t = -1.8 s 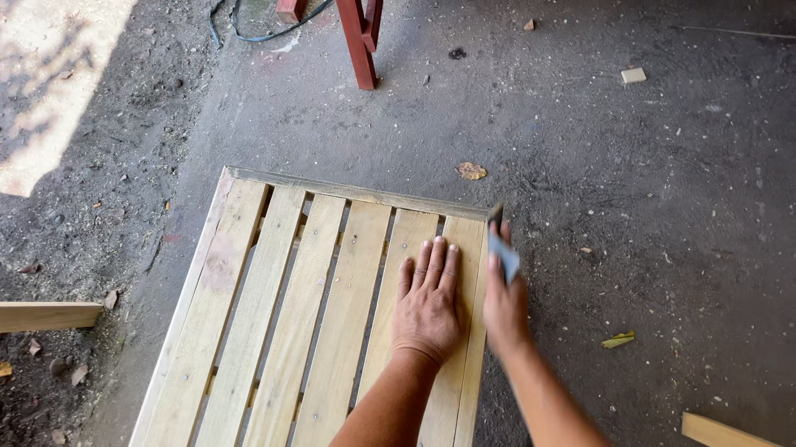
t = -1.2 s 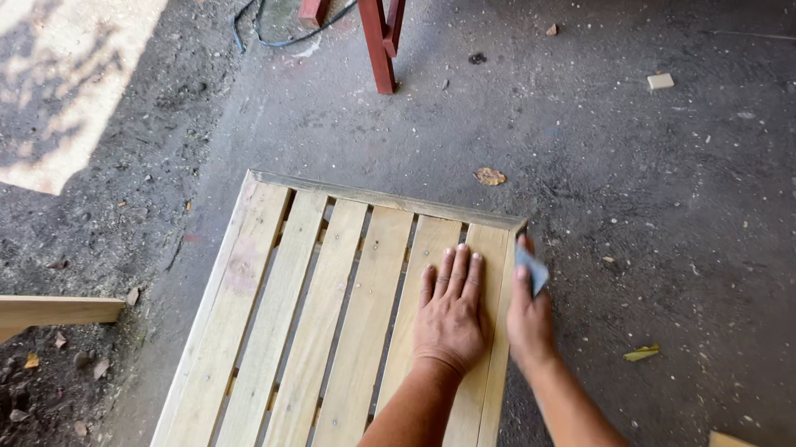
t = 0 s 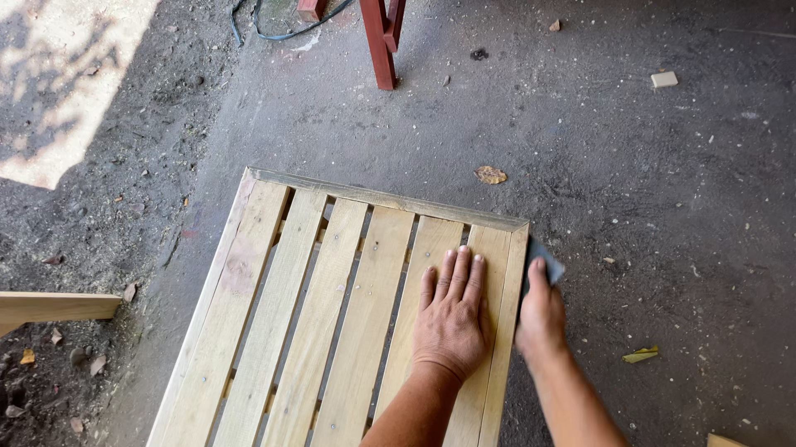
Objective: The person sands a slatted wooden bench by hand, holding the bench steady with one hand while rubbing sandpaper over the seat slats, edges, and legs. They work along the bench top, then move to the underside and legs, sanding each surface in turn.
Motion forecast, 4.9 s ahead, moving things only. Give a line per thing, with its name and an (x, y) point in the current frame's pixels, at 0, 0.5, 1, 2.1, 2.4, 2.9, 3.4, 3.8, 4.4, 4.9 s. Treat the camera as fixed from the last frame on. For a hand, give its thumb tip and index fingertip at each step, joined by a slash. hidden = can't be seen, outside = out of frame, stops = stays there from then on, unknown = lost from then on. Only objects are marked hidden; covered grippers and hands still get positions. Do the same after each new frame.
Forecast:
dark folded sandpaper sheet: (539, 264) (537, 244) (519, 210) (476, 438) (479, 406) (515, 226) (495, 227) (417, 235) (336, 217) (316, 232)
left hand: (480, 297)/(473, 253) (479, 297)/(472, 253) (468, 271)/(470, 226) (411, 297)/(420, 272) (409, 304)/(422, 266) (419, 263)/(404, 228) (417, 256)/(387, 222) (416, 242)/(379, 216) (450, 253)/(401, 244) (394, 262)/(361, 272)
right hand: (542, 250)/(517, 245) (555, 214)/(531, 212) (501, 242)/(500, 209) outside/(418, 428) (446, 446)/(428, 408) (474, 248)/(468, 216) (453, 244)/(445, 209) (423, 240)/(413, 224) (330, 204)/(317, 215) (307, 184)/(297, 214)

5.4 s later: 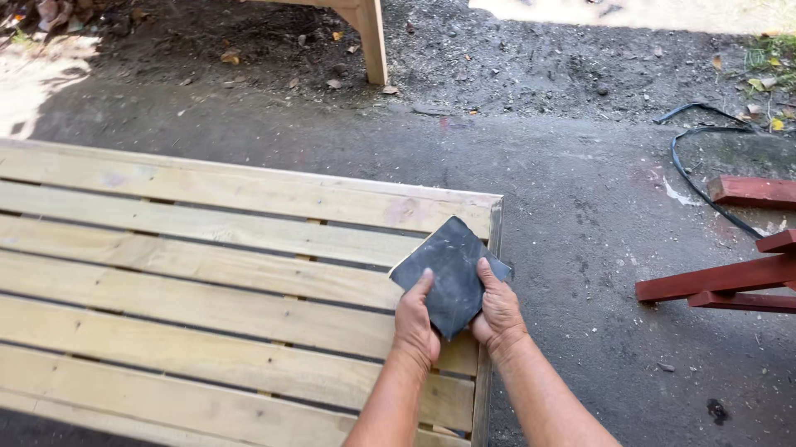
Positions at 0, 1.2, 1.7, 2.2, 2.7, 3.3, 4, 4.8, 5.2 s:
dark folded sandpaper sheet: (450, 274) (325, 219) (333, 245) (364, 251) (368, 247) (364, 213) (374, 255) (386, 248) (320, 243)
left hand: (425, 270)/(438, 264) (374, 227)/(360, 199) (373, 267)/(363, 227) (392, 281)/(394, 237) (399, 271)/(401, 232) (396, 242)/(393, 207) (407, 284)/(405, 239) (415, 271)/(410, 230) (368, 259)/(356, 225)
right hand: (485, 258)/(467, 255) (460, 253)/(474, 221) (456, 268)/(460, 233) (453, 269)/(464, 233) (455, 269)/(464, 232) (458, 268)/(467, 234) (457, 274)/(464, 240) (468, 272)/(472, 238) (470, 269)/(475, 235)

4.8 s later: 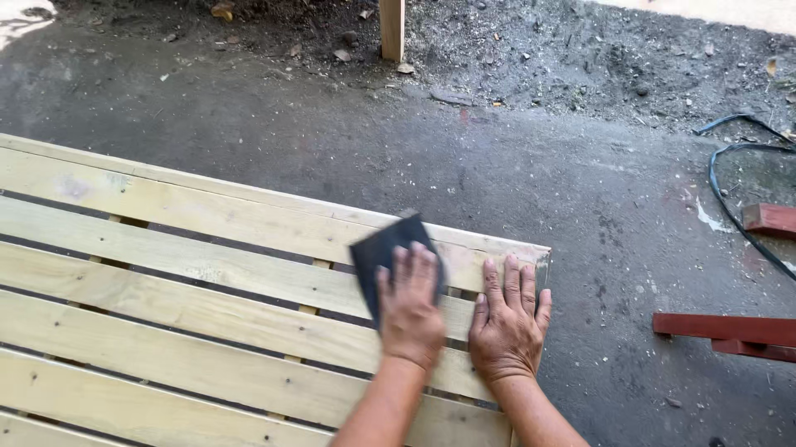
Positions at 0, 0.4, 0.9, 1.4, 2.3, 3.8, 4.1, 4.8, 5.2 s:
dark folded sandpaper sheet: (394, 263) (321, 254) (359, 249) (338, 253) (309, 256) (252, 284) (256, 251) (279, 299) (283, 303)
left hand: (425, 292)/(422, 245) (374, 274)/(362, 236) (394, 271)/(391, 229) (393, 267)/(390, 236) (352, 265)/(342, 238) (286, 309)/(281, 261) (295, 286)/(287, 246) (308, 324)/(309, 277) (313, 329)/(310, 281)
right hand: (483, 297)/(490, 260) (485, 294)/(493, 257) (502, 311)/(538, 285) (500, 313)/(528, 282) (515, 309)/(540, 276) (401, 285)/(429, 251) (405, 281)/(432, 248) (405, 285)/(432, 251) (402, 289)/(429, 254)

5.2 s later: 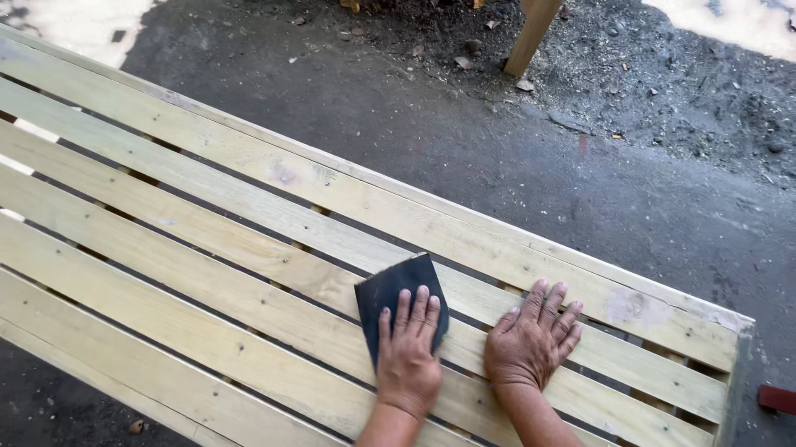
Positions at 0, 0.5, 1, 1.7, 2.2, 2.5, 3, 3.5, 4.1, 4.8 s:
dark folded sandpaper sheet: (399, 302) (467, 246) (423, 233) (363, 222) (390, 231) (391, 221) (360, 225) (376, 245) (457, 235) (441, 225)
left hand: (426, 333)/(429, 286) (481, 276)/(503, 240) (447, 258)/(456, 225) (411, 246)/(409, 215) (426, 254)/(426, 219) (420, 251)/(428, 218) (410, 246)/(408, 216) (412, 256)/(405, 232) (472, 261)/(488, 226) (464, 252)/(482, 227)
right hand: (512, 309)/(546, 279) (501, 313)/(544, 284) (512, 312)/(543, 284) (567, 325)/(592, 291) (584, 321)/(616, 291) (582, 319)/(612, 288) (582, 320)/(611, 290) (582, 322)/(614, 292) (584, 324)/(616, 292) (579, 325)/(609, 293)

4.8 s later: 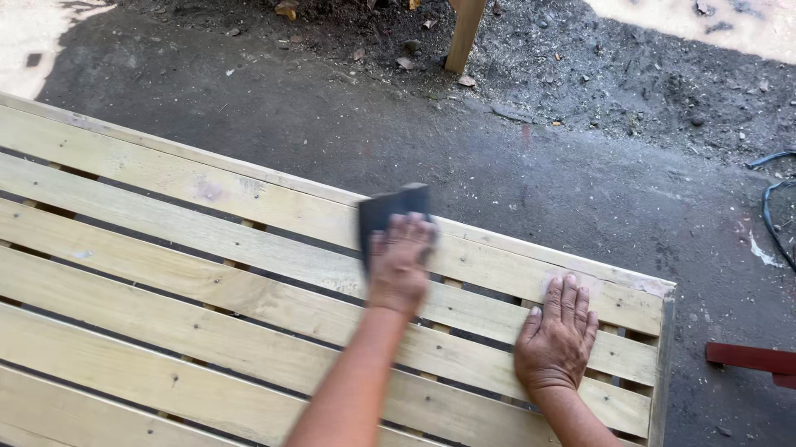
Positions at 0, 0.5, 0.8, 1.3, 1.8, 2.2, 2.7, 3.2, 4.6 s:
dark folded sandpaper sheet: (394, 226) (379, 255) (407, 282) (361, 289) (398, 298) (260, 290) (228, 280) (202, 268) (250, 257)
left hand: (419, 250)/(435, 224) (406, 281)/(410, 244) (440, 305)/(438, 270) (397, 308)/(383, 268) (427, 320)/(425, 281) (312, 288)/(296, 260) (292, 276)/(272, 250) (261, 265)/(239, 242) (301, 269)/(287, 240)
right hand: (536, 310)/(561, 275) (530, 304)/(556, 271) (528, 298)/(553, 266) (531, 292)/(554, 259) (540, 290)/(563, 257) (546, 284)/(575, 253) (435, 268)/(456, 228) (404, 263)/(426, 224) (402, 253)/(405, 222)

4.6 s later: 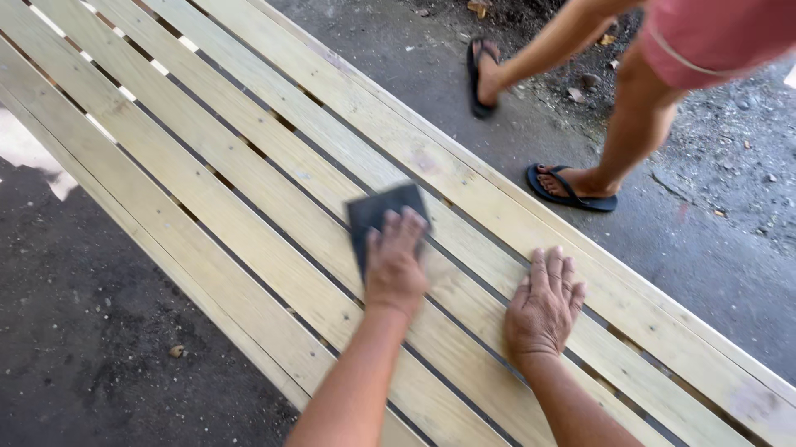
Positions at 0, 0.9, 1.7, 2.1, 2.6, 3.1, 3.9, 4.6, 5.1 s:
dark folded sandpaper sheet: (387, 225) (431, 264) (491, 270) (558, 318) (449, 231) (490, 257) (462, 297) (463, 361) (492, 432)
left hand: (429, 255)/(424, 222) (470, 301)/(483, 275) (483, 314)/(494, 310) (545, 355)/(550, 361) (431, 264)/(449, 265) (485, 297)/(494, 292) (486, 337)/(492, 306) (497, 395)/(502, 349) outside/(528, 417)
right hand: (525, 278)/(538, 249) (630, 365)/(620, 342) (633, 374)/(628, 358) (633, 375)/(629, 359) (635, 365)/(627, 353) (735, 418)/(751, 390) (701, 399)/(699, 374) (679, 382)/(688, 350) (633, 428)/(644, 385)

